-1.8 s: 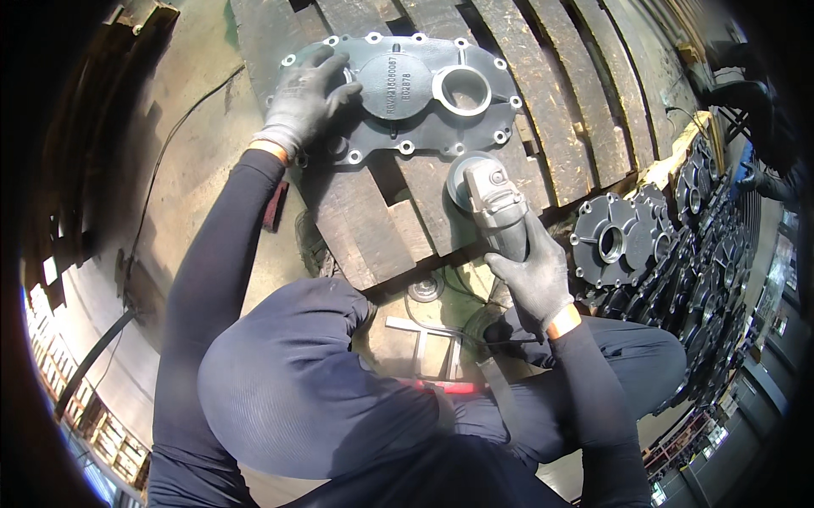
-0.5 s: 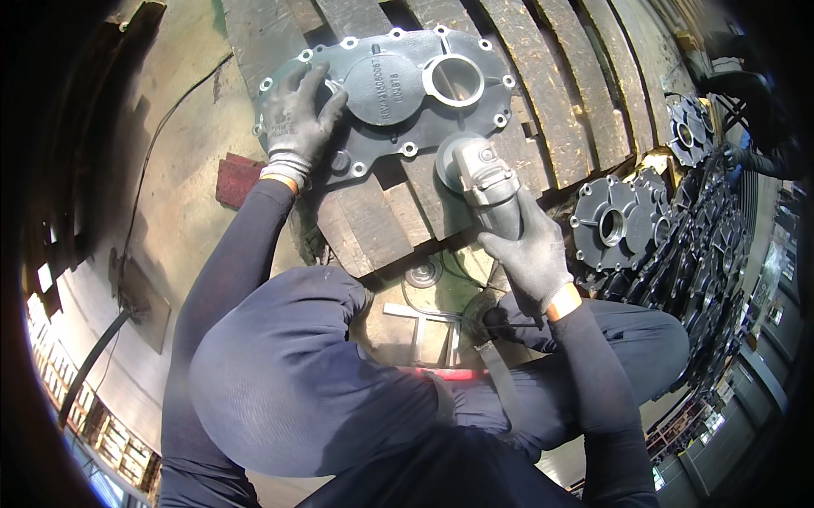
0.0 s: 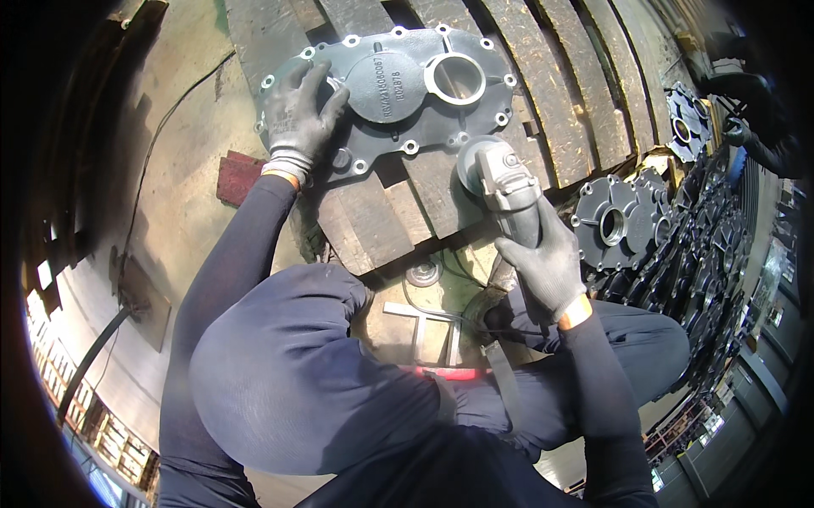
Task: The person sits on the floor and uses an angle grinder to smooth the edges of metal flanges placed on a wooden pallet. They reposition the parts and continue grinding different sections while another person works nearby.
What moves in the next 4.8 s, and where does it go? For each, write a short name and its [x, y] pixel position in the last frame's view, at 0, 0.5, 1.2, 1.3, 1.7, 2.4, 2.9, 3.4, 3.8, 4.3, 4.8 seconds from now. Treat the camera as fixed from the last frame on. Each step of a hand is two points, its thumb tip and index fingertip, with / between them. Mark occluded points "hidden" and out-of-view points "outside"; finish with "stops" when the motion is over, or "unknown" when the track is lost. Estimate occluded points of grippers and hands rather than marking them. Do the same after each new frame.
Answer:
angle grinder: [509, 188] [491, 183] [494, 192] [494, 194] [505, 200] [455, 200] [445, 189] [445, 193] [454, 203] [574, 207] [510, 200]
left hand: [345, 91]/[328, 64] [344, 91]/[328, 62] [341, 91]/[326, 62] [342, 91]/[327, 63] [350, 105]/[328, 62] [345, 121]/[341, 68] [349, 120]/[343, 67] [350, 121]/[344, 67] [350, 119]/[342, 67] [395, 176]/[424, 140] [390, 187]/[422, 164]
right hand: [501, 240]/[523, 189] [489, 233]/[510, 185] [493, 242]/[512, 193] [494, 244]/[513, 196] [501, 254]/[520, 203] [463, 256]/[481, 198] [450, 243]/[467, 186] [448, 246]/[466, 192] [462, 257]/[477, 205] [555, 248]/[566, 217] [498, 253]/[514, 209]

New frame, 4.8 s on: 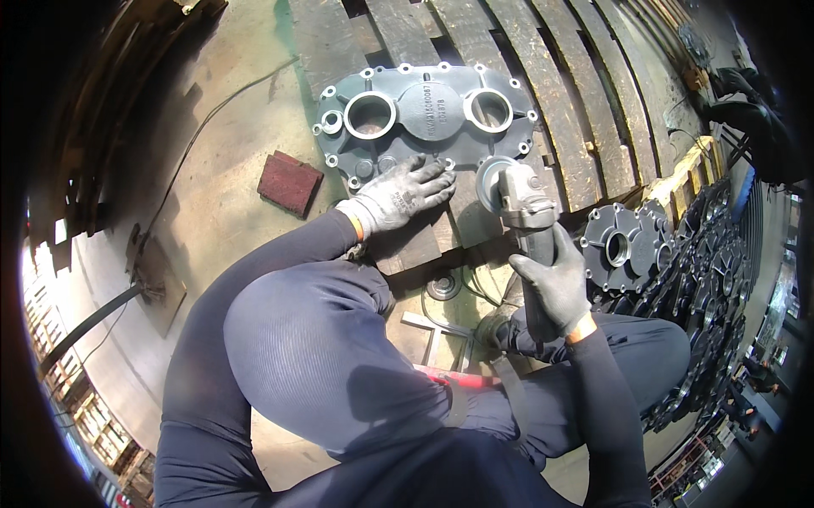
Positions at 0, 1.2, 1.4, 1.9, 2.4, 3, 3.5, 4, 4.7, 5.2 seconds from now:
angle grinder: [528, 213] [440, 212] [436, 212] [456, 221] [661, 215] [701, 233] [697, 229] [688, 217] [687, 211] [610, 170]
left hand: [423, 201]/[452, 183] [316, 239]/[317, 224] [318, 242]/[319, 227] [318, 229]/[319, 213] [345, 150]/[344, 123] [358, 182]/[344, 187] [349, 174]/[352, 186] [338, 176]/[344, 185] [328, 123]/[330, 100] [430, 168]/[410, 161]
right hand: [516, 258]/[530, 223] [452, 259]/[463, 205] [448, 259]/[459, 206] [463, 269]/[477, 217] [658, 235]/[647, 216] [716, 239]/[699, 212] [707, 233]/[687, 213] [696, 221]/[670, 210] [691, 222]/[665, 208] [603, 187]/[600, 170]

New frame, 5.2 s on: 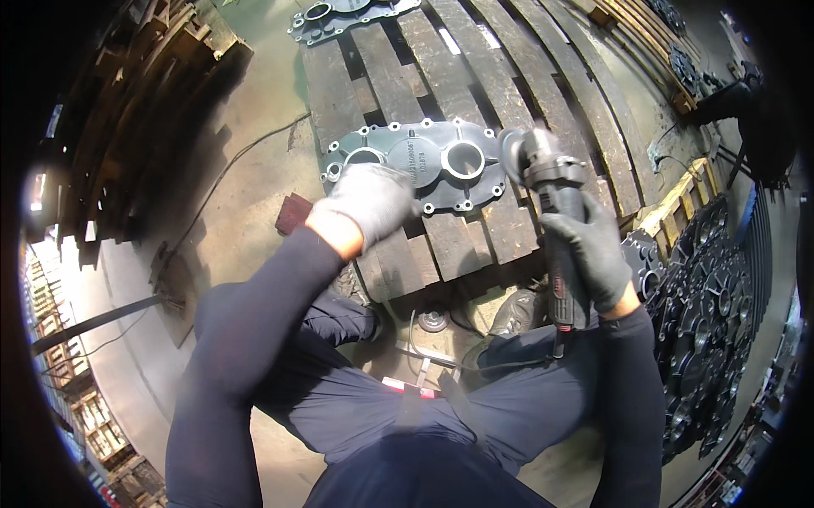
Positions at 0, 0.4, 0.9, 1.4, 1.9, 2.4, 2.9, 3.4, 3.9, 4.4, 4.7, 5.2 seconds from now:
angle grinder: [553, 197] [509, 168] [495, 161] [479, 151] [512, 149] [513, 163] [475, 178] [477, 191] [517, 192] [518, 197] [519, 166] [502, 166]
left hand: [400, 209]/[386, 204] [474, 374]/[470, 365] [467, 348]/[477, 336] [452, 341]/[465, 329] [456, 333]/[470, 324] [481, 339]/[486, 325] [472, 338]/[486, 327] [480, 339]/[493, 327] [484, 338]/[490, 323] [488, 332]/[488, 320] [495, 329]/[495, 317] [493, 328]/[495, 316]
right hand: [544, 213]/[548, 199] [495, 186]/[505, 177] [486, 175]/[495, 167] [476, 172]/[491, 153] [503, 162]/[515, 160] [504, 181]/[512, 177] [479, 216]/[495, 182] [490, 231]/[504, 182] [520, 236]/[537, 188] [524, 232]/[535, 183] [514, 196]/[529, 172] [492, 180]/[502, 175]

